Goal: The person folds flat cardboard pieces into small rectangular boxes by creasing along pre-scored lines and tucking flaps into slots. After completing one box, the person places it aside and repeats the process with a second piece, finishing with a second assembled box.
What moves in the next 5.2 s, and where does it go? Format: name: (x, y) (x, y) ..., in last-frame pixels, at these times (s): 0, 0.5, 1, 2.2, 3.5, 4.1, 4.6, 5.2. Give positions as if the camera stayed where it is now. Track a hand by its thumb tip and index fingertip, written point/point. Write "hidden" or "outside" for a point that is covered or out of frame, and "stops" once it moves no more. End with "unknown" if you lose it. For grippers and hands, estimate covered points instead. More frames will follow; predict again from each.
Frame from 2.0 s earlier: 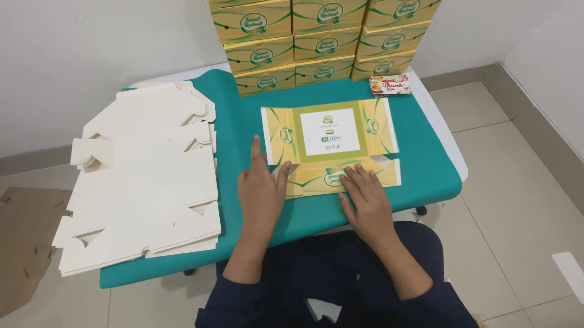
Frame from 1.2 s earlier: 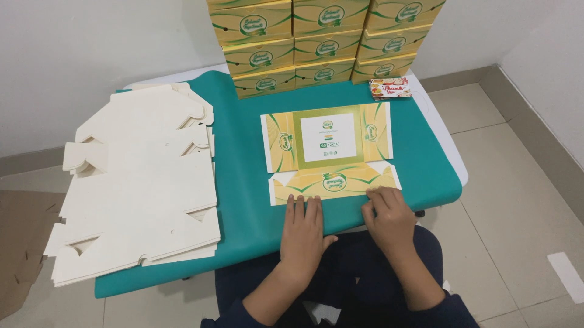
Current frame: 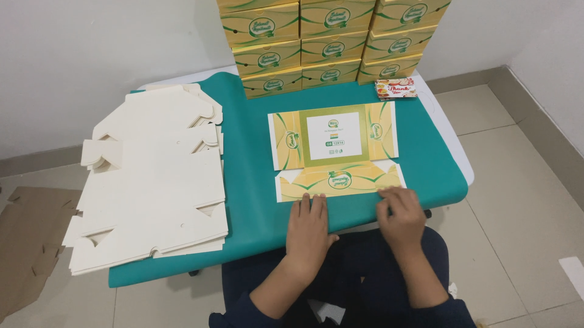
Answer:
yellow cardboard snack box blank: (336, 151) (337, 150) (403, 118) (351, 162) stops
left hand: (338, 238)/(322, 199) (339, 238)/(322, 198) (341, 237)/(331, 196) (277, 192)/(258, 170) (289, 214)/(295, 197) (293, 211)/(297, 196) (296, 212)/(298, 199) (297, 215)/(296, 199)
right hand: (388, 197)/(379, 194) (378, 177)/(374, 165) (449, 152)/(439, 159) (300, 214)/(290, 198) (327, 183)/(327, 169) (305, 203)/(301, 193) (348, 191)/(346, 192) (319, 199)/(315, 196)

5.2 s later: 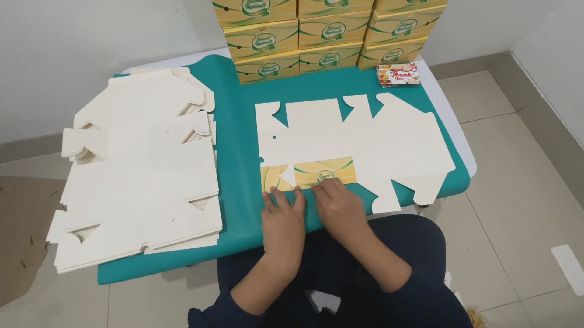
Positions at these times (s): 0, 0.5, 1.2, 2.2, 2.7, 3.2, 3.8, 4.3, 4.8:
yellow cardboard snack box blank: (351, 149) (350, 148) (330, 153) (335, 152) (332, 151) (332, 151) (333, 151) (333, 153) (341, 163)
left hand: (295, 208)/(294, 192) (346, 233)/(335, 201) (363, 225)/(343, 189) (347, 216)/(351, 182) (369, 231)/(359, 179) (374, 238)/(370, 182) (369, 238)/(371, 183) (366, 241)/(363, 190) (312, 233)/(301, 195)
right hand: (318, 191)/(314, 188) (350, 215)/(348, 189) (356, 181)/(352, 175) (358, 224)/(349, 201) (391, 209)/(388, 187) (379, 195)/(374, 188) (421, 185)/(407, 184) (439, 194)/(425, 181) (342, 259)/(332, 253)

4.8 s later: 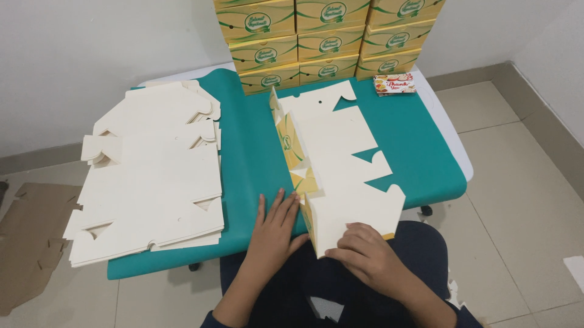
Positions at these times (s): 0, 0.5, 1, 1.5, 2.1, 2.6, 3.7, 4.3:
yellow cardboard snack box blank: (336, 166) (320, 156) (321, 157) (333, 179) (359, 164) (355, 155) stops
left hand: (310, 235)/(299, 198) (301, 242)/(302, 238) (303, 240)/(299, 244) (281, 261)/(282, 256) (265, 193)/(258, 174) (276, 198)/(271, 188) (288, 206)/(281, 193) (320, 207)/(323, 184)
right hand: (337, 257)/(327, 251) (309, 240)/(310, 238) (330, 235)/(326, 226) (364, 237)/(362, 220) (327, 208)/(317, 200) (311, 186)/(313, 171) (326, 191)/(321, 182) (331, 188)/(329, 184)

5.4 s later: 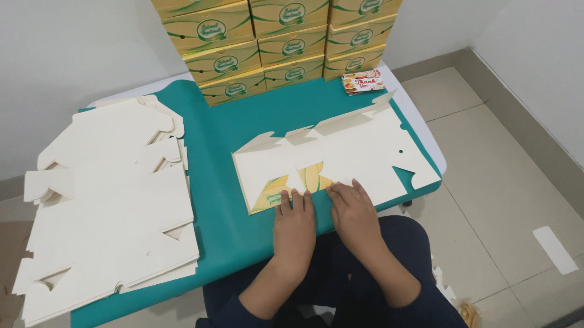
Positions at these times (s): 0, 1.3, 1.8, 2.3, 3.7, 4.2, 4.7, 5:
yellow cardboard snack box blank: (332, 160) (336, 161) (336, 159) (338, 158) (306, 180) (303, 179) (299, 178) (298, 177)
left hand: (306, 215)/(307, 194) (314, 217)/(304, 193) (316, 220)/(306, 194) (320, 222)/(308, 198) (338, 241)/(314, 197) (342, 245)/(313, 198) (338, 242)/(312, 199) (337, 243)/(313, 199)
right hand: (333, 200)/(328, 189) (335, 200)/(329, 190) (333, 203)/(329, 190) (342, 228)/(342, 186) (321, 207)/(322, 209) (357, 185)/(358, 187) (398, 221)/(402, 207) (392, 195)/(399, 179)

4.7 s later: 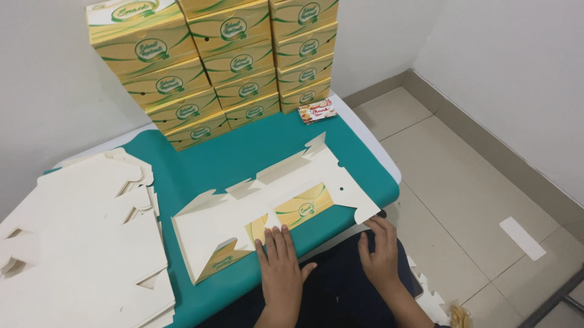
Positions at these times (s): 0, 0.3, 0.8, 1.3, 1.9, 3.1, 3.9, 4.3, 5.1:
yellow cardboard snack box blank: (269, 208) (267, 207) (265, 208) (267, 204) (245, 194) (241, 169) (237, 168) (234, 164) (253, 149)
left hand: (316, 264)/(284, 226) (315, 265)/(284, 226) (316, 265)/(285, 227) (317, 265)/(286, 226) (281, 228)/(259, 195) (280, 182)/(277, 178) (252, 197)/(237, 159) (249, 187)/(246, 183) (280, 171)/(279, 154)
right hand: (365, 233)/(366, 220) (355, 210)/(358, 194) (345, 195)/(347, 185) (358, 195)/(365, 170) (316, 198)/(310, 191) (300, 169)/(296, 163) (295, 174)/(287, 162) stops

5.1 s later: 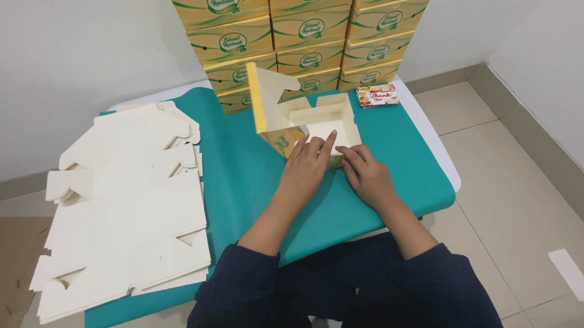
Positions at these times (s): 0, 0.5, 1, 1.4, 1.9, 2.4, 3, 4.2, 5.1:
yellow cardboard snack box blank: (306, 126) (316, 123) (322, 123) (335, 133) (325, 119) (336, 106) (351, 116) (339, 122) (337, 124)
left hand: (329, 154)/(333, 135) (324, 161)/(337, 135) (333, 162)/(338, 152) (328, 169)/(333, 170) (344, 161)/(335, 137) (329, 162)/(328, 155) (329, 171)/(330, 165) (335, 169)/(330, 159) (326, 162)/(320, 162)
right hand: (344, 160)/(336, 150) (343, 161)/(337, 150) (348, 160)/(349, 152) (400, 141)/(385, 130) (355, 157)/(351, 139) (350, 155)/(351, 143) (358, 152)/(363, 146) (345, 160)/(338, 152) (345, 164)/(337, 157)

